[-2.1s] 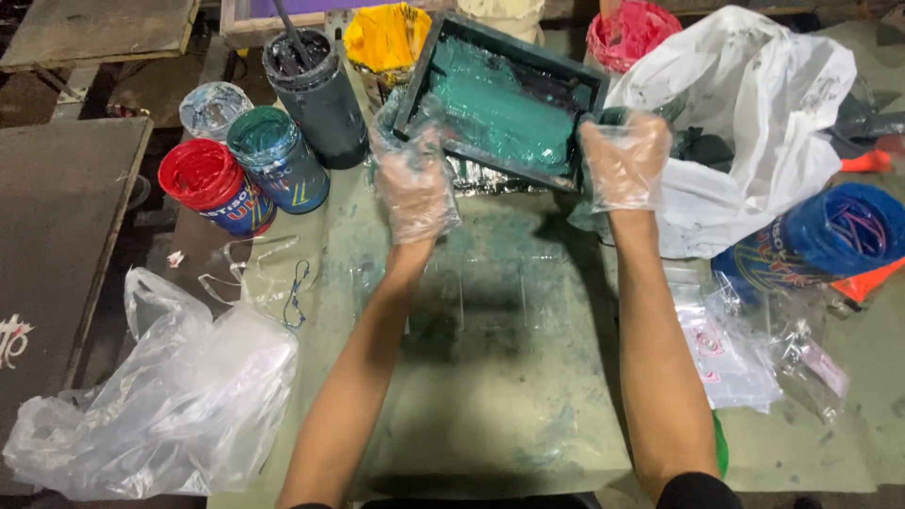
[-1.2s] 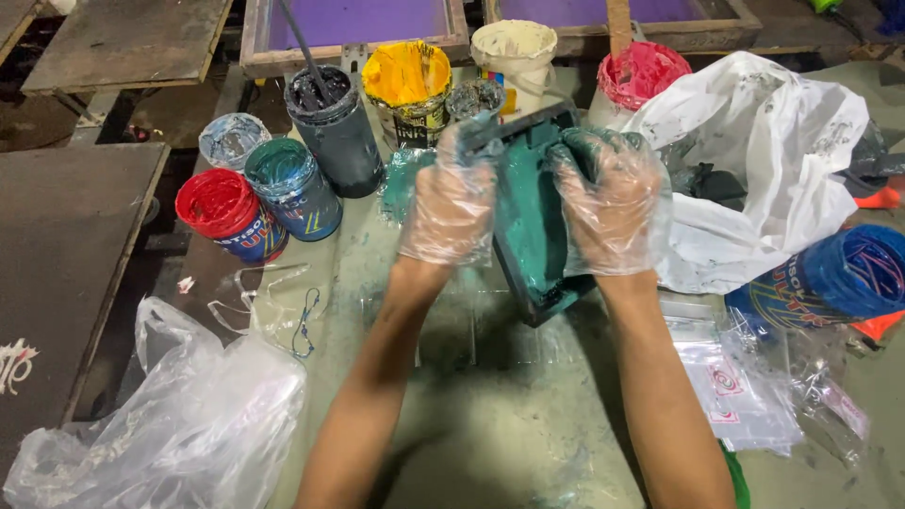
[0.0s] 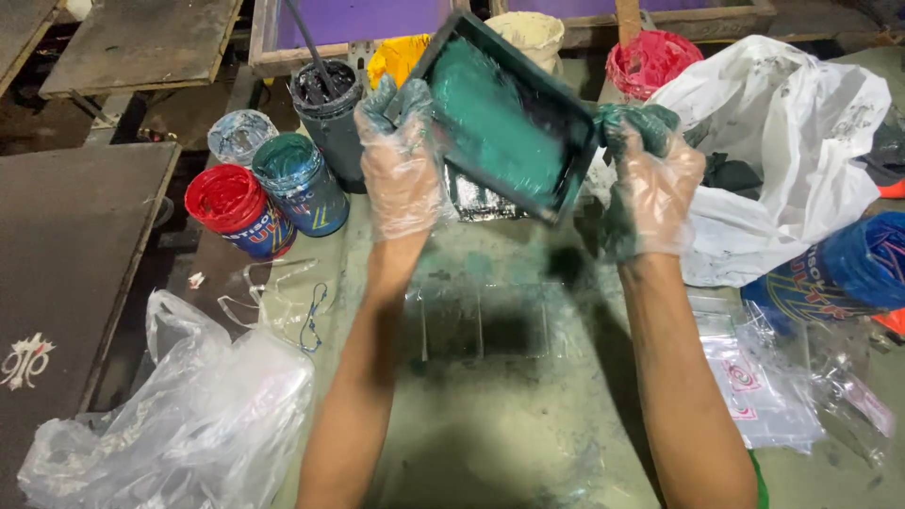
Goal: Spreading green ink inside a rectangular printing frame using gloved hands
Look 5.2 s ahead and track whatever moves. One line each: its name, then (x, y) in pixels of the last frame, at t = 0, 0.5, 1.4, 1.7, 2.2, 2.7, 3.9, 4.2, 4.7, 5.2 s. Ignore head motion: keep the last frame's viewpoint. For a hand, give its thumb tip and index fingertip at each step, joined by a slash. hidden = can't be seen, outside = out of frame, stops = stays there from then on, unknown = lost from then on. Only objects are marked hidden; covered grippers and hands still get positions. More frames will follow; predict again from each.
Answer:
black rectangular printing frame with green ink: (502, 119) (567, 123) (516, 210) (521, 183) (523, 186) (520, 178) (555, 307) (552, 316) (572, 313) (551, 319)
left hand: (408, 120)/(375, 101) (428, 92)/(453, 109) (474, 169)/(471, 155) (477, 157)/(451, 180) (487, 172)/(464, 190) (468, 164)/(452, 174) (507, 270)/(489, 227) (510, 286)/(487, 237) (555, 299)/(519, 241) (511, 313)/(489, 317)
right hand: (614, 118)/(620, 126) (630, 121)/(646, 124) (610, 128)/(616, 113) (598, 121)/(611, 122) (583, 159)/(590, 141) (595, 142)/(600, 124) (598, 236)/(601, 232) (599, 264)/(604, 245) (621, 242)/(625, 231) (588, 259)/(590, 252)

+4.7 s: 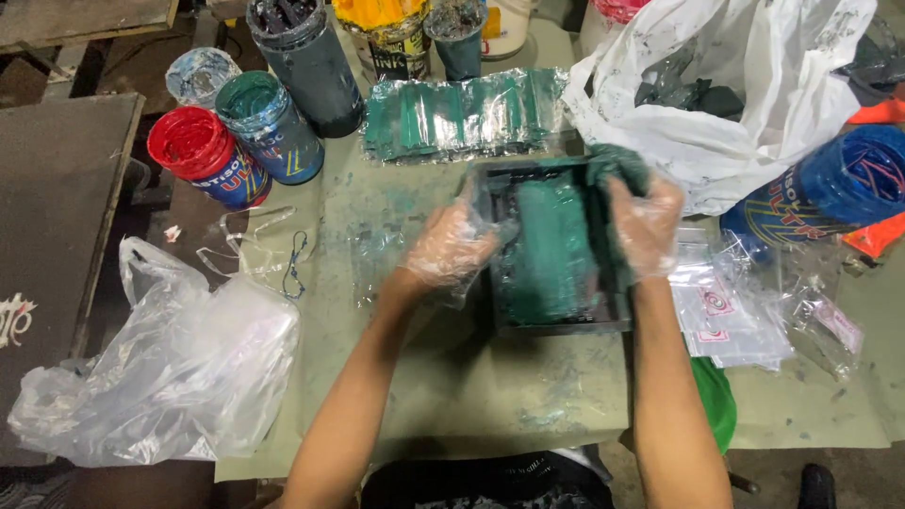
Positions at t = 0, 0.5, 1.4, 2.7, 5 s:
black rectangular printing frame with green ink: (552, 247) (532, 256) (531, 263) (532, 264) (523, 261)
small ink-covered scraper: hidden hidden hidden (516, 194) (519, 248)
left hand: (533, 230)/(498, 177) (490, 247)/(469, 254) (483, 249)/(462, 234) (476, 201)/(475, 199) (476, 178)/(475, 187)
right hand: (601, 174)/(606, 163) (569, 196)/(572, 189) (572, 201)/(572, 196) (536, 225)/(526, 207) (521, 253)/(515, 258)

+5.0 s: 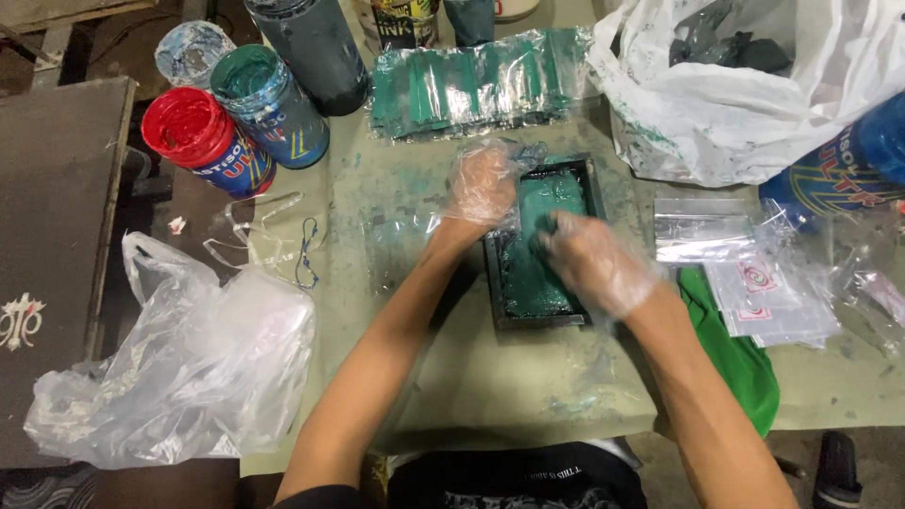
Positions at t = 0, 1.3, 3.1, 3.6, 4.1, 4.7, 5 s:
black rectangular printing frame with green ink: (544, 243) (550, 244) (561, 252) (552, 250) (553, 245) stops
small ink-covered scraper: (544, 230) (558, 216) (557, 173) (561, 264) (542, 171) (557, 246) (544, 178)
left hand: (492, 157)/(491, 166) (514, 171)/(504, 191) (533, 185)/(522, 196) (502, 167)/(483, 180) (511, 168)/(510, 176) (515, 176)/(513, 185) (519, 178)/(516, 185)
right hand: (547, 237)/(540, 242) (553, 222)/(570, 222) (557, 198)/(545, 201) (569, 256)/(558, 246) (538, 200)/(543, 187) (559, 266)/(557, 248) (523, 226)/(519, 212)

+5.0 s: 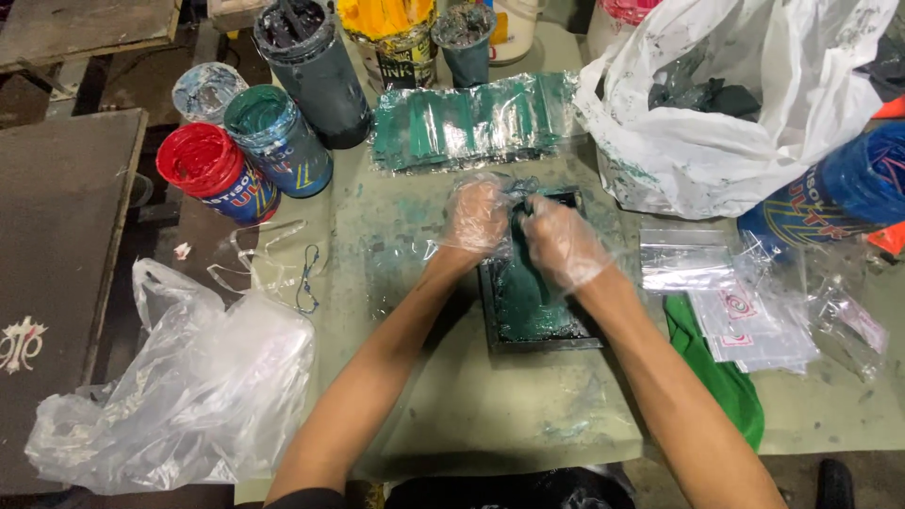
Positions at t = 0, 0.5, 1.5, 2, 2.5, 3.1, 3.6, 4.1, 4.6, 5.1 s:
black rectangular printing frame with green ink: (542, 270) (539, 269) (537, 270) (536, 271) (542, 274) (543, 276) (544, 275) (539, 266) (547, 264) (608, 249)
small ink-covered scraper: (525, 208) (533, 242) (526, 220) (539, 301) (549, 202) (536, 201) (538, 206) (558, 63) stops
left hand: (504, 207)/(501, 213) (506, 200)/(508, 198) (500, 206)/(494, 218) (478, 184)/(501, 187) (488, 201)/(493, 191) (504, 195)/(495, 164) (490, 199)/(475, 189) (446, 221)/(452, 193) (468, 239)/(476, 189) (481, 231)/(473, 186)
right hand: (505, 253)/(502, 239) (523, 257)/(523, 239) (519, 236)/(522, 220) (555, 321)/(546, 303) (613, 173)/(622, 167) (542, 213)/(541, 199) (543, 189)/(547, 186) (619, 171)/(583, 159) (659, 165)/(675, 155) (647, 177)/(669, 196)

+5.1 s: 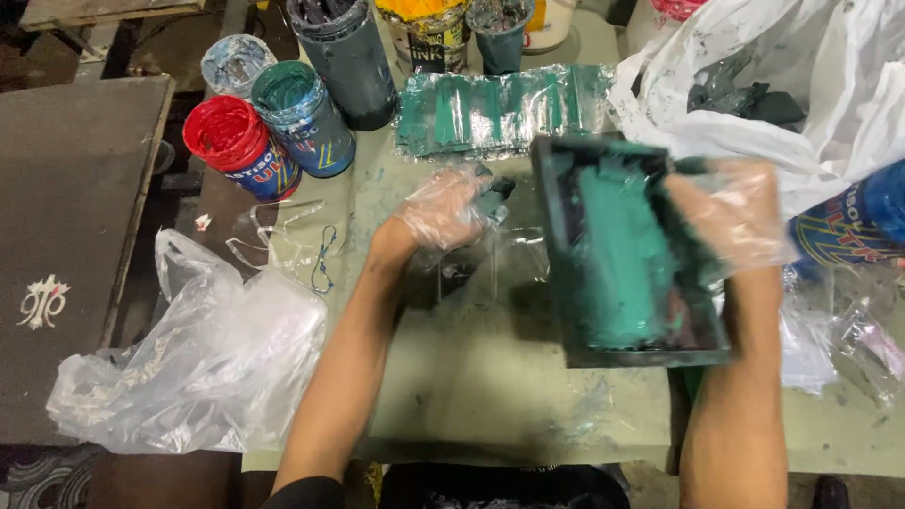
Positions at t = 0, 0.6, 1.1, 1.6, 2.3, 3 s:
black rectangular printing frame with green ink: (628, 252) (650, 146) (544, 167) (580, 133) (582, 132) (576, 137)
left hand: (499, 223)/(495, 177) (472, 165)/(471, 173) (432, 152)/(442, 155) (516, 199)/(536, 218) (490, 165)/(508, 210) (463, 187)/(443, 207)
right hand: (676, 181)/(697, 202) (794, 70)/(770, 59) (599, 99)/(648, 95) (646, 58)/(706, 72) (655, 59)/(717, 60) (633, 66)/(693, 104)

